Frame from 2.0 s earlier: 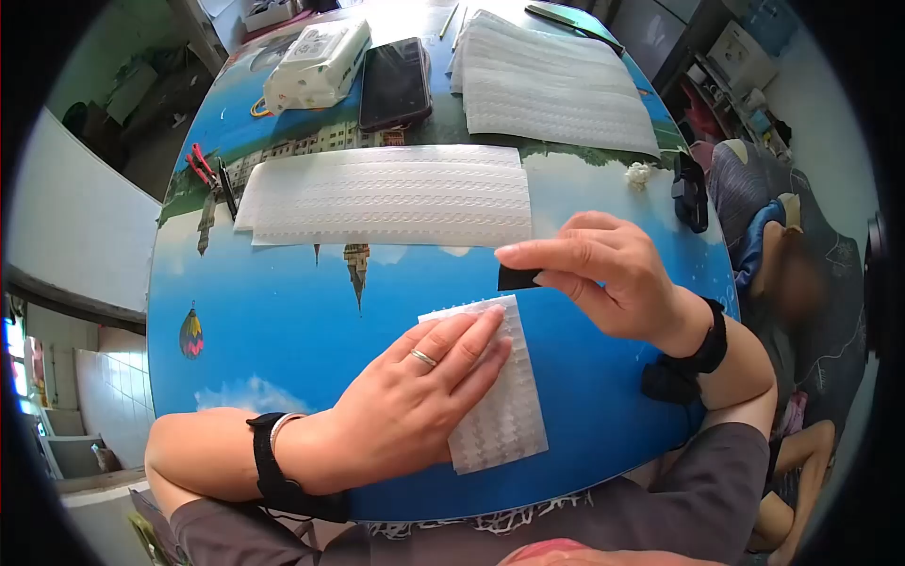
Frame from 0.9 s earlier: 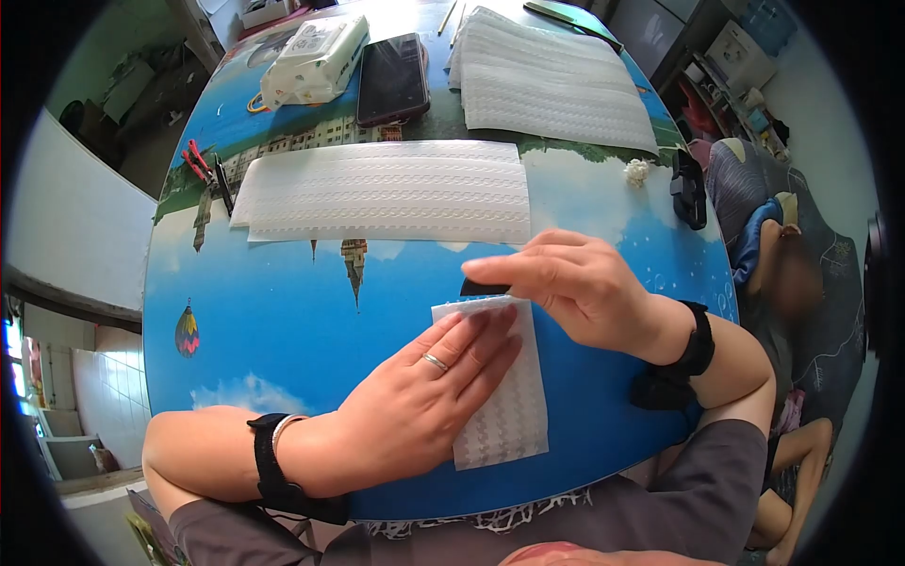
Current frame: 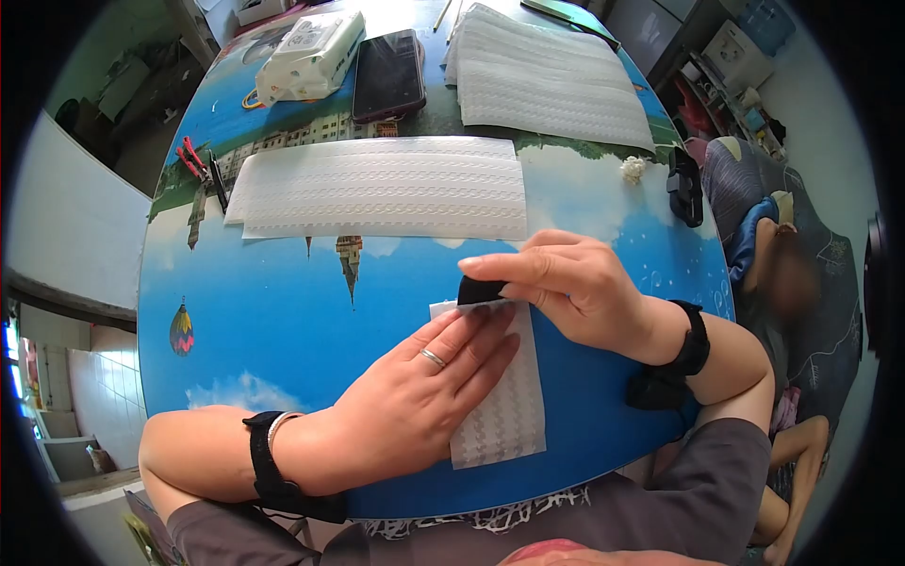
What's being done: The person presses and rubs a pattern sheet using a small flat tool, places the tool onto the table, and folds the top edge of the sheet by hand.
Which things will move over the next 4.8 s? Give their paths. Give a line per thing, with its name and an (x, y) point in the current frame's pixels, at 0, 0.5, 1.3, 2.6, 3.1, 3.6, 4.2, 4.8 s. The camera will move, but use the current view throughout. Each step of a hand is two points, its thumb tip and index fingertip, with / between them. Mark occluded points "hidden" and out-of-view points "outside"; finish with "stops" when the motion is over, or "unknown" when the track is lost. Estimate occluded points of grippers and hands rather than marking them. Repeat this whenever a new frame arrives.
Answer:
small flat black scraper: (482, 290) (489, 275) (516, 223) (583, 423) (579, 420) (585, 417) (582, 415) (482, 296)
white houndstooth pattern sheet: (493, 385) (498, 382) (499, 391) (512, 411) (505, 408) (499, 402) (498, 401) (498, 394)
left hand: (450, 405)/(507, 338) (449, 404)/(513, 339) (471, 425)/(520, 338) (472, 401)/(526, 347) (472, 406)/(517, 350) (468, 412)/(509, 348) (472, 413)/(510, 343) (458, 415)/(512, 349)
right hand: (507, 291)/(462, 266) (508, 281)/(471, 246) (520, 237)/(503, 179) (588, 441)/(571, 422) (583, 439)/(564, 420) (592, 434)/(574, 419) (592, 434)/(573, 422) (513, 303)/(474, 276)

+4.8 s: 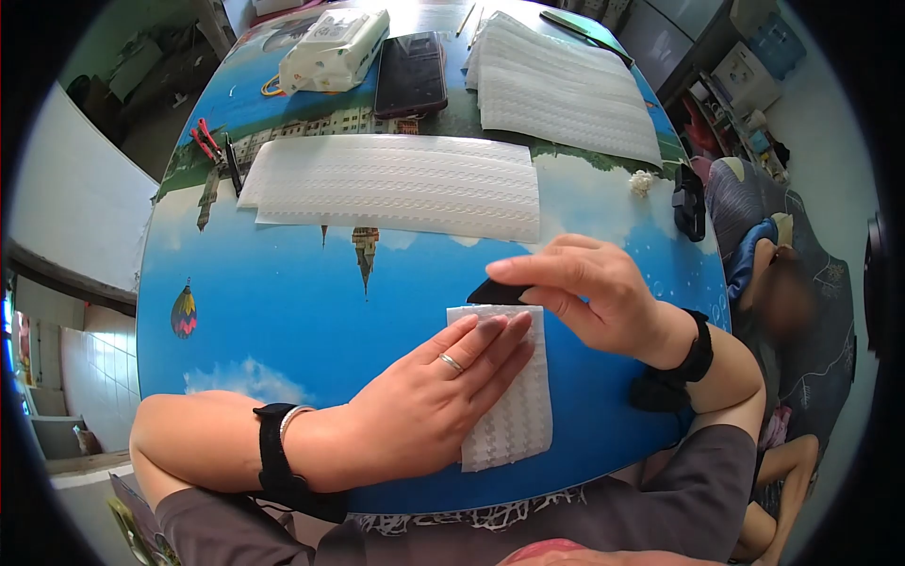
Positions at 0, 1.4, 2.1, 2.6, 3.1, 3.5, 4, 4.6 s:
small flat black scraper: (498, 293) (494, 286) (484, 295) (511, 277) (497, 290) (487, 299) (491, 302) (494, 295)
right hand: (525, 302)/(493, 272) (510, 288)/(471, 253) (515, 299)/(467, 277) (525, 288)/(495, 250) (518, 298)/(485, 268) (517, 294)/(475, 281) (524, 297)/(492, 281) (524, 295)/(489, 280)

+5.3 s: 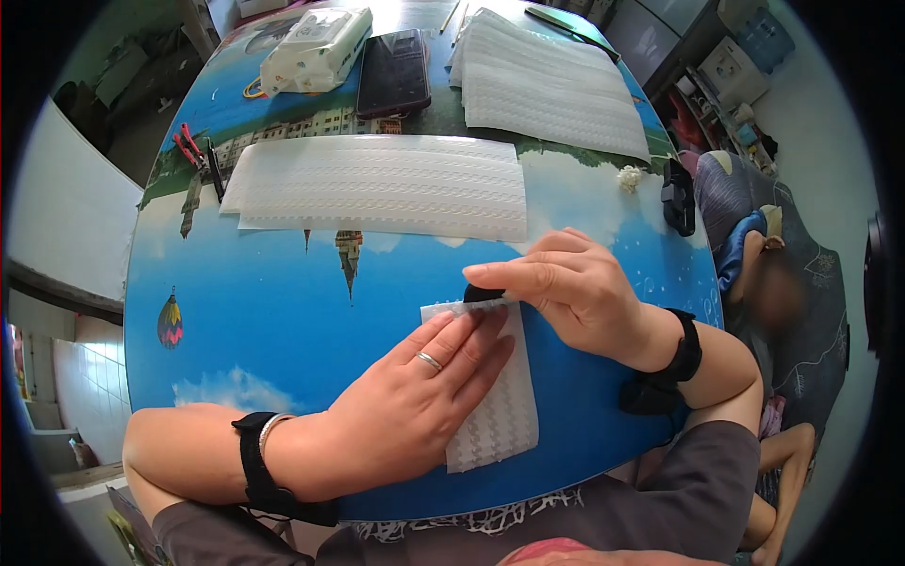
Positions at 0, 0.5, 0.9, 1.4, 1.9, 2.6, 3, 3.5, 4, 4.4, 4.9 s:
small flat black scraper: (484, 293) (491, 276) (470, 298) (563, 220) (600, 433) (596, 427) (598, 422) (516, 274) (498, 265) (459, 316) (470, 278)
left hand: (450, 412)/(501, 341) (459, 406)/(512, 342) (458, 403)/(517, 343) (462, 414)/(508, 325) (465, 388)/(509, 319) (456, 401)/(509, 337) (455, 398)/(504, 333) (453, 402)/(501, 337) (455, 404)/(508, 338) stops
right hand: (512, 291)/(475, 272) (508, 283)/(470, 248) (506, 292)/(457, 273) (565, 241)/(554, 205) (607, 445)/(588, 438) (603, 438)/(587, 428) (604, 432)/(591, 423) (524, 280)/(499, 239) (506, 281)/(468, 241) (498, 310)/(442, 298) (504, 294)/(454, 275)

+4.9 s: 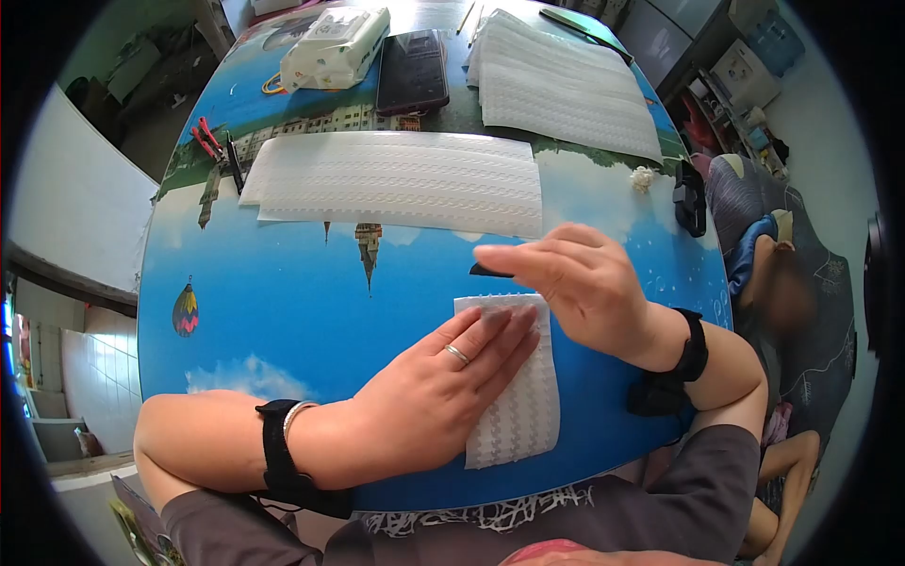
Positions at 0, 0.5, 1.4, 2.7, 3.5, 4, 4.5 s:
small flat black scraper: (488, 270) (468, 298) (497, 276) (481, 302) (521, 262) (506, 280) (505, 271)
right hand: (520, 287)/(474, 266) (516, 301)/(466, 283) (513, 279)/(477, 248) (520, 291)/(474, 276) (526, 274)/(494, 245) (524, 279)/(489, 250) (523, 274)/(489, 239)

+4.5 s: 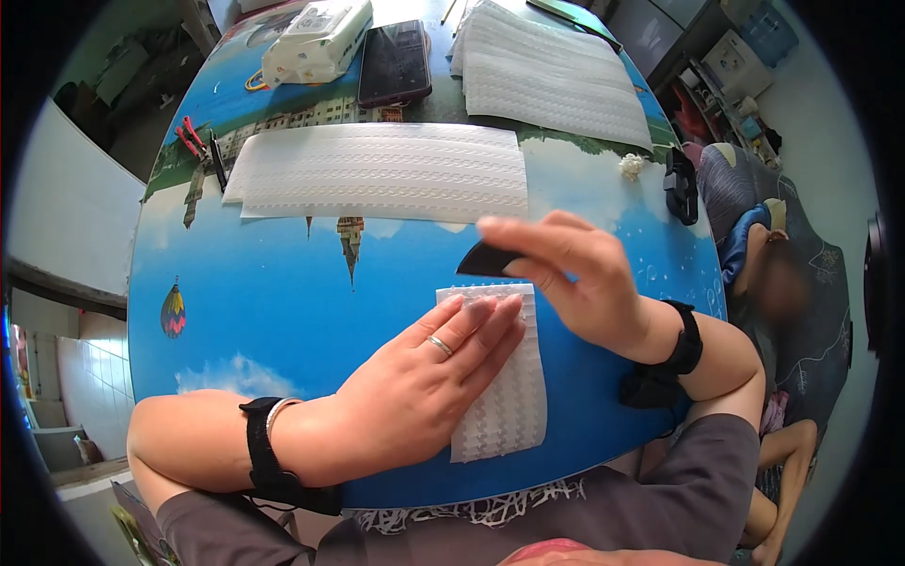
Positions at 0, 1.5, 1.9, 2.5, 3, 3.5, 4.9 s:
small flat black scraper: (488, 262) (597, 415) (597, 410) (552, 267) (467, 286) (450, 302) (446, 299)
white houndstooth pattern sheet: (498, 375) (509, 399) (501, 393) (498, 385) stops
right hand: (508, 264)/(470, 229) (608, 422)/(591, 417) (603, 416)/(590, 414) (556, 274)/(532, 231) (504, 292)/(458, 269) (496, 298)/(442, 284) (495, 301)/(441, 292)

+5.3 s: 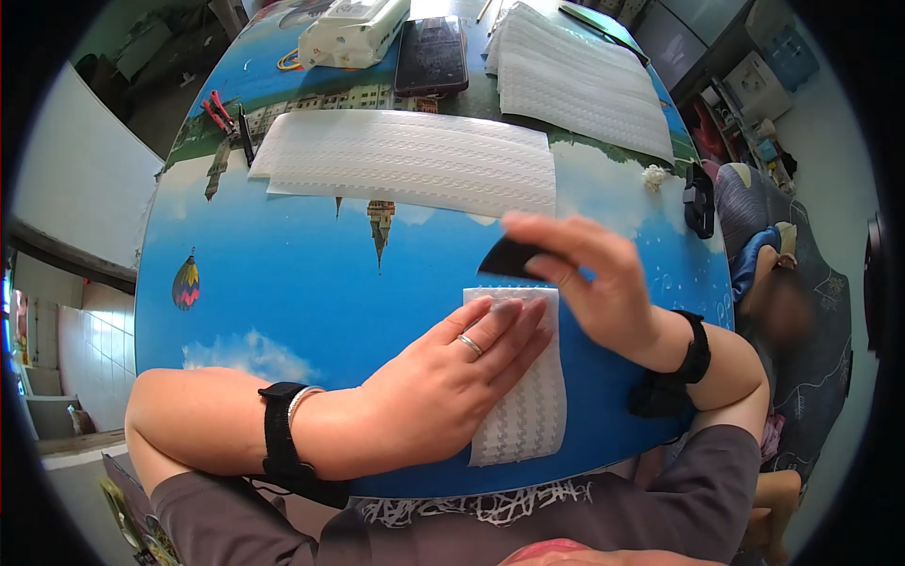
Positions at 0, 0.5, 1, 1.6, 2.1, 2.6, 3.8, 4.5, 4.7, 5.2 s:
small flat black scraper: (512, 260) (515, 271) (513, 269) (511, 275) (520, 260) (496, 279) (629, 425) (614, 423) (611, 422) (606, 350)
left hand: (481, 396)/(540, 329) (470, 389)/(534, 328) (470, 387)/(529, 327) (472, 387)/(529, 326) (479, 384)/(538, 327) (481, 385)/(541, 326) (484, 365)/(533, 302) (487, 389)/(529, 330) (482, 387)/(530, 324) (478, 389)/(531, 328)
right hand: (531, 273)/(499, 230) (542, 273)/(507, 247) (539, 274)/(504, 244) (538, 276)/(506, 250) (527, 268)/(499, 234) (528, 281)/(491, 259) (635, 429)/(623, 424) (621, 429)/(606, 421) (619, 425)/(601, 418) (616, 362)/(595, 344)

